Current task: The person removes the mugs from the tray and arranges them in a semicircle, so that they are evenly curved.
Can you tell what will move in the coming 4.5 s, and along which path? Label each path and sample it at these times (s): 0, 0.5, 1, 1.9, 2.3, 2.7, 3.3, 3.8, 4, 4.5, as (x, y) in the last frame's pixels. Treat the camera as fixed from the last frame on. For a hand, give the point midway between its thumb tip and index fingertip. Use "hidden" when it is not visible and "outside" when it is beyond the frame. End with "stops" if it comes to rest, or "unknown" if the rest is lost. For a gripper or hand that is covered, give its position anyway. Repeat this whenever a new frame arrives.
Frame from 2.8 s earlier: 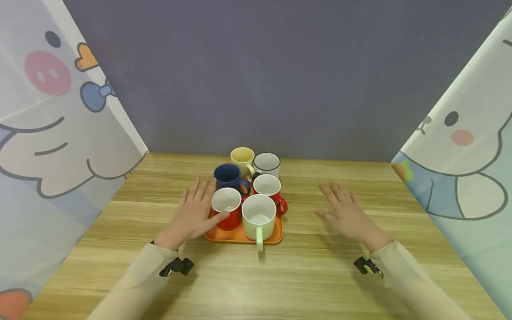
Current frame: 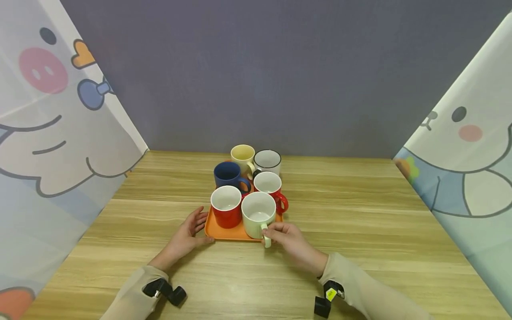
pale green mug: (258, 215) (259, 216) (265, 213) (291, 185) (304, 176) (314, 172) (320, 174) (319, 180) (317, 182) (314, 186)
right hand: (262, 240) (270, 237) (282, 236) (314, 208) (326, 198) (332, 192) (334, 190) (330, 195) (328, 196) (325, 200)

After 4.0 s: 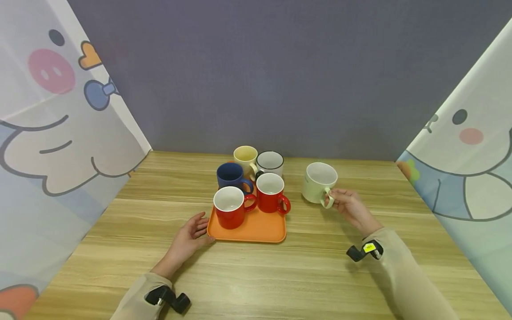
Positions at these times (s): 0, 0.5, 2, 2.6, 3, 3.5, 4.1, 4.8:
right hand: (331, 197) (327, 201) (333, 198) (330, 193) (317, 194) (299, 200) (287, 201) (281, 205)

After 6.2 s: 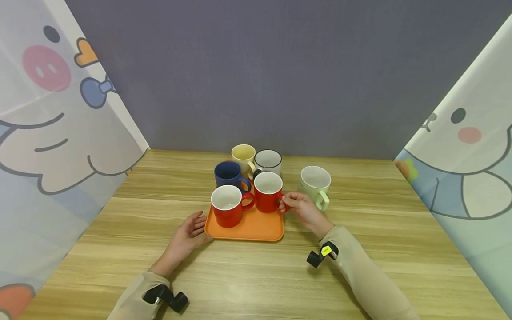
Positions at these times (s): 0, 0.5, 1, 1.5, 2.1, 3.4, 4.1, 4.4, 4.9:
red mug with white interior: (268, 192) (272, 186) (277, 176) (288, 164) (305, 153) (337, 147) (341, 161) (340, 167) (336, 173)
right hand: (282, 203) (288, 197) (295, 187) (306, 176) (323, 164) (355, 159) (356, 170) (354, 176) (349, 182)

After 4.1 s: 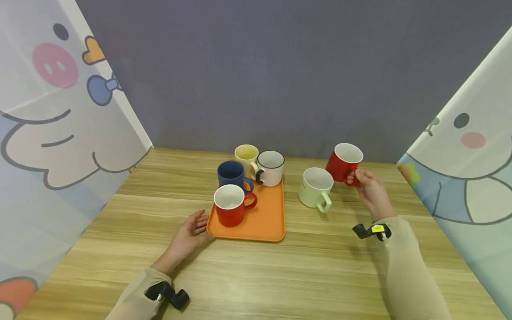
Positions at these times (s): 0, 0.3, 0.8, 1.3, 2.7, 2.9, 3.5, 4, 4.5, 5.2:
red mug with white interior: (344, 163) (343, 168) (338, 174) (336, 178) stops
right hand: (358, 172) (356, 178) (351, 184) (350, 186) (353, 186) (359, 182) (354, 172) (332, 166) (306, 165) (279, 175)

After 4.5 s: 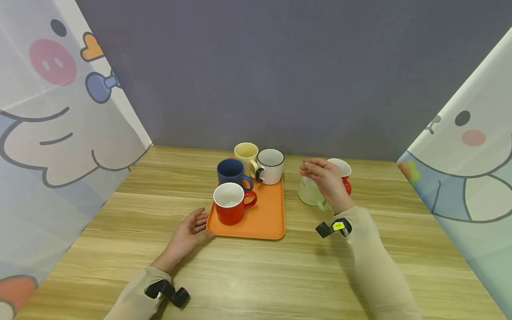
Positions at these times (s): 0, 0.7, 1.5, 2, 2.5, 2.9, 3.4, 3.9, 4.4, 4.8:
right hand: (306, 164) (278, 173) (261, 175) (259, 176) (259, 176) (263, 178) (268, 178) (272, 176) (276, 174) (280, 170)

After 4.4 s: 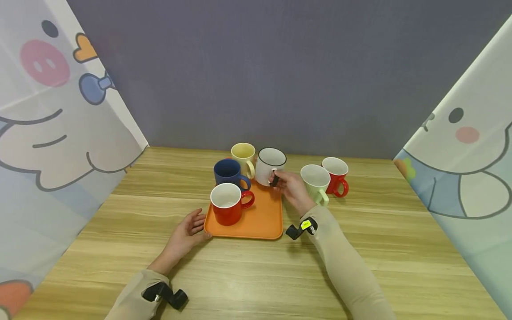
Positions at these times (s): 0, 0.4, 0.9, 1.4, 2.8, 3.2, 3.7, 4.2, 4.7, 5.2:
white mug with black rim and handle: (270, 167) (272, 162) (279, 153) (293, 145) (349, 136) (362, 139) (367, 149) (365, 161) (361, 169) (359, 174)
right hand: (274, 174) (277, 169) (287, 161) (302, 152) (359, 140) (374, 142) (379, 153) (375, 165) (370, 174) (368, 180)

